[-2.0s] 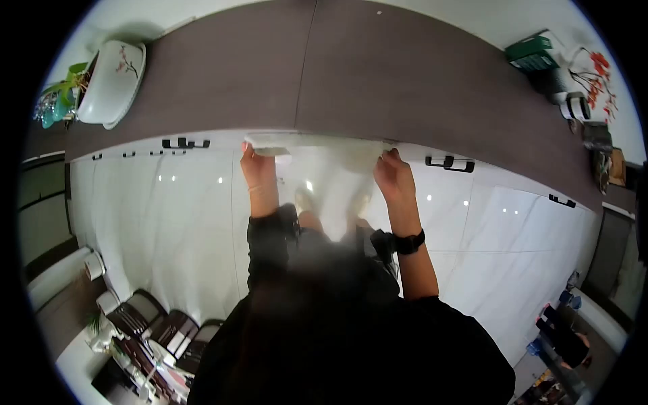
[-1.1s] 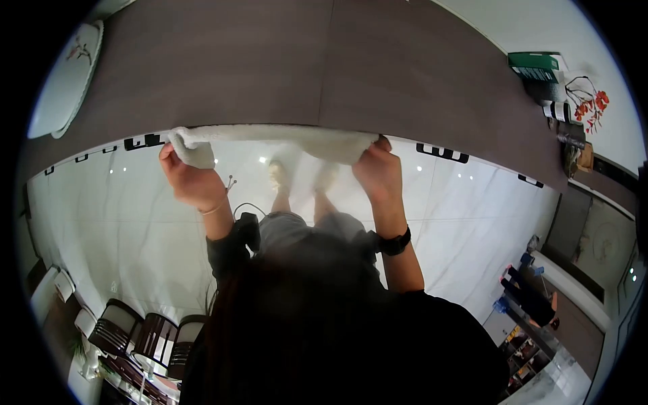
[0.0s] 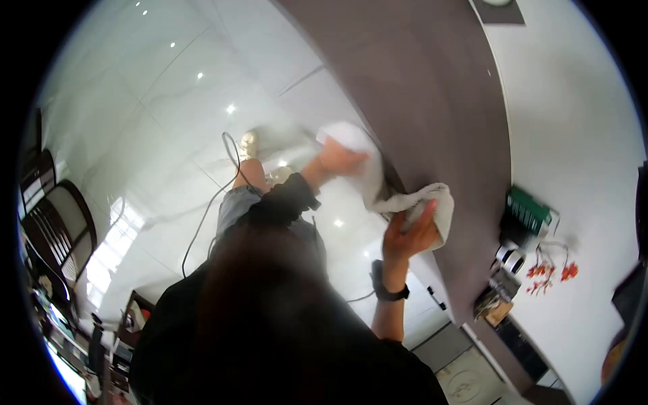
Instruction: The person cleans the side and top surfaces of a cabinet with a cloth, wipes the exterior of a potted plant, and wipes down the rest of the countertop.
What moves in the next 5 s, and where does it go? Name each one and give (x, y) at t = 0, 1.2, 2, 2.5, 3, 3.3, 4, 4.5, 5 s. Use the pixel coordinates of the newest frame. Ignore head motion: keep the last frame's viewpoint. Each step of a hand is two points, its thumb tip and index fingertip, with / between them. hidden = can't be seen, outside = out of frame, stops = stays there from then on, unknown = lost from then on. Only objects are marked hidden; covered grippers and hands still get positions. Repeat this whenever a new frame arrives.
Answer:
white cloth: (383, 190) (354, 179) (320, 139) (303, 114) (340, 117) (329, 119) (410, 217) (401, 229) (387, 218)
left hand: (367, 148)/(371, 132) (349, 165)/(328, 135) (293, 136)/(286, 121) (282, 96)/(279, 81) (300, 118)/(281, 92) (326, 110)/(314, 91) (398, 216)/(391, 187) (396, 229)/(395, 216) (385, 213)/(390, 202)
right hand: (402, 208)/(433, 201) (365, 193)/(367, 172) (345, 154)/(336, 124) (321, 144)/(312, 121) (371, 181)/(380, 172) (350, 173)/(367, 164) (416, 257)/(441, 266) (394, 251)/(411, 244) (390, 229)/(403, 225)

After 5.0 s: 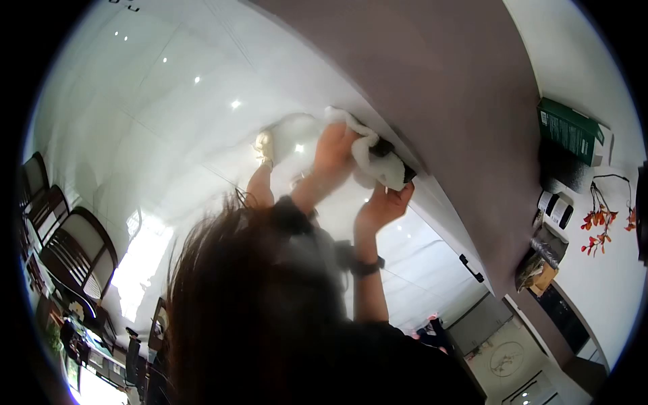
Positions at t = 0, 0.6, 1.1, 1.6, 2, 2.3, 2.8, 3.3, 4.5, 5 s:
white cloth: (373, 157) (376, 167) (350, 161) (297, 83) (281, 73) (265, 55) (343, 137) (466, 271) (438, 225) (473, 275)
left hand: (366, 148)/(369, 131) (352, 159)/(370, 138) (327, 159)/(338, 141) (342, 116)/(344, 86) (316, 87)/(311, 54) (292, 64)/(265, 39) (356, 149)/(347, 139) (462, 265)/(456, 255) (433, 221)/(435, 210) (467, 270)/(467, 262)
right hand: (382, 173)/(400, 166) (387, 184)/(403, 175) (361, 179)/(377, 173) (337, 145)/(331, 128) (295, 115)/(300, 105) (303, 99)/(299, 92) (349, 179)/(351, 169) (477, 286)/(478, 281) (454, 257)/(466, 253) (478, 289)/(481, 286)

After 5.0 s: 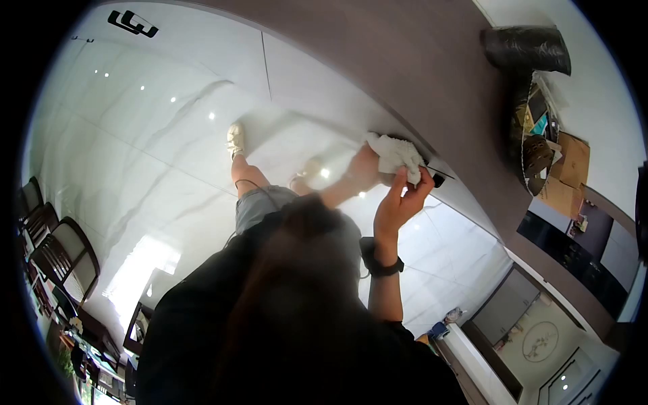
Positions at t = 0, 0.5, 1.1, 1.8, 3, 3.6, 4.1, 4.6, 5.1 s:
white cloth: (397, 157) (274, 67) (305, 147) (321, 182) (332, 212) (350, 216) (306, 120) (302, 113) (278, 116)
left hand: (391, 159)/(390, 149) (213, 47)/(208, 43) (240, 97)/(247, 94) (240, 139)/(249, 115) (306, 176)/(331, 128) (323, 234)/(344, 186) (282, 76)/(286, 68) (296, 72)/(301, 64) (272, 89)/(272, 85)
right hand: (405, 171)/(416, 166) (329, 102)/(338, 93) (378, 197)/(391, 184) (369, 226)/(380, 209) (372, 272)/(382, 202) (380, 205)/(376, 188) (364, 121)/(347, 131) (362, 101)/(343, 119) (301, 107)/(305, 108)

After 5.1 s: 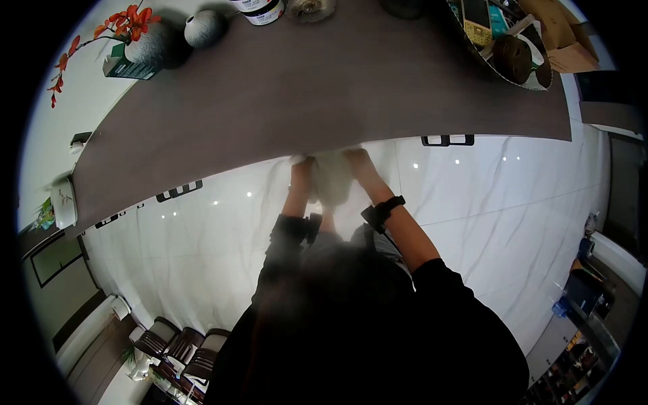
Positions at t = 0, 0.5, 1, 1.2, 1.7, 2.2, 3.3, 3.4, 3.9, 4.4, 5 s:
white cloth: (330, 174) (302, 191) (347, 174) (374, 177) (393, 176) (414, 176) (314, 184) (353, 179) (397, 170) (254, 186) (379, 168)
left hand: (311, 160)/(309, 156) (267, 169)/(274, 163) (329, 152)/(332, 150) (348, 150)/(353, 148) (376, 149)/(376, 144) (394, 151)/(402, 150) (299, 164)/(312, 157) (338, 156)/(352, 151) (389, 155)/(393, 156) (239, 177)/(249, 173) (359, 153)/(368, 154)
right hand: (339, 158)/(343, 156) (319, 159)/(320, 168) (358, 152)/(359, 152) (395, 146)/(393, 148) (417, 145)/(410, 146) (451, 146)/(442, 161) (308, 168)/(313, 164) (360, 158)/(366, 159) (405, 152)/(412, 158) (244, 178)/(260, 184) (389, 150)/(397, 161)

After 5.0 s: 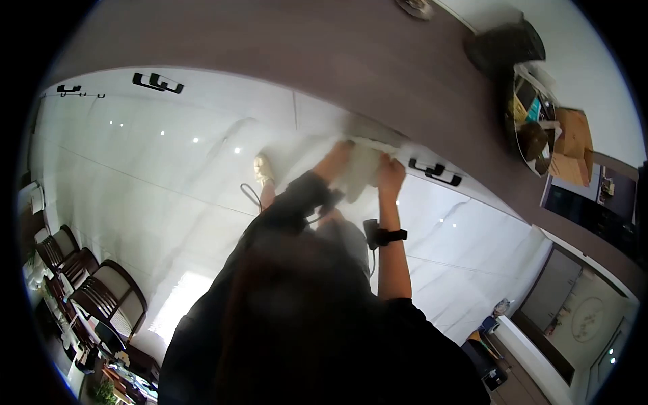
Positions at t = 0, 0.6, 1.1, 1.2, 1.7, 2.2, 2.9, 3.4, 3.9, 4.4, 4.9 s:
white cloth: (361, 165) (354, 158) (187, 117) (156, 126) (92, 120) (65, 108) (68, 95) (91, 98) (81, 97) (122, 98) (96, 96)
left hand: (348, 143)/(354, 149) (359, 143)/(369, 144) (164, 108)/(178, 110) (132, 121)/(149, 114) (74, 135)/(85, 128) (49, 111)/(56, 111) (66, 86)/(66, 86) (95, 90)/(98, 93) (93, 82)/(99, 77) (134, 90)/(142, 94) (106, 86)/(112, 85)
right hand: (384, 153)/(383, 167) (375, 141)/(377, 166) (182, 88)/(186, 91) (150, 93)/(154, 95) (98, 88)/(95, 96) (75, 87)/(75, 93) (70, 85)/(73, 85) (85, 92)/(87, 90) (71, 84)/(75, 89) (111, 75)/(114, 84) (84, 82)/(85, 91)

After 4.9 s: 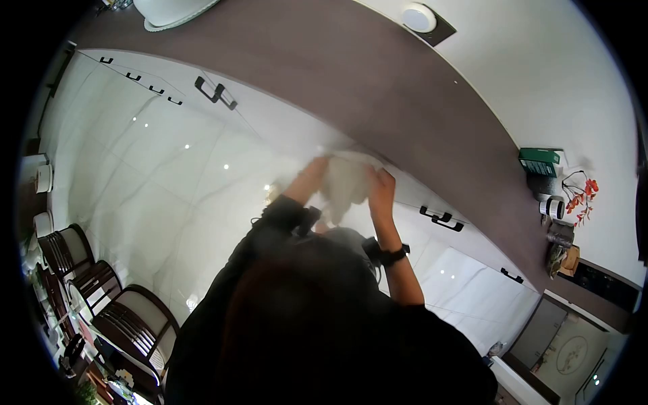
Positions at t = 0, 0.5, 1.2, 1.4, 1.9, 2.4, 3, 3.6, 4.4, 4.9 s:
white cloth: (346, 180) (269, 133) (398, 213) (393, 213) (373, 203) (354, 195) (247, 132) (405, 215) (294, 148) (253, 148)
left hand: (332, 158)/(340, 162) (243, 93)/(246, 91) (384, 174)/(388, 181) (377, 184)/(378, 187) (369, 179)/(373, 182) (341, 172)/(341, 173) (229, 112)/(238, 114) (387, 191)/(393, 202) (275, 130)/(286, 132) (253, 124)/(260, 129)
right hand: (367, 167)/(369, 183) (299, 121)/(293, 127) (436, 210)/(427, 210) (423, 209)/(417, 211) (388, 204)/(388, 202) (368, 190)/(367, 194) (268, 122)/(266, 132) (424, 209)/(415, 215) (306, 134)/(306, 147) (273, 119)/(276, 137)

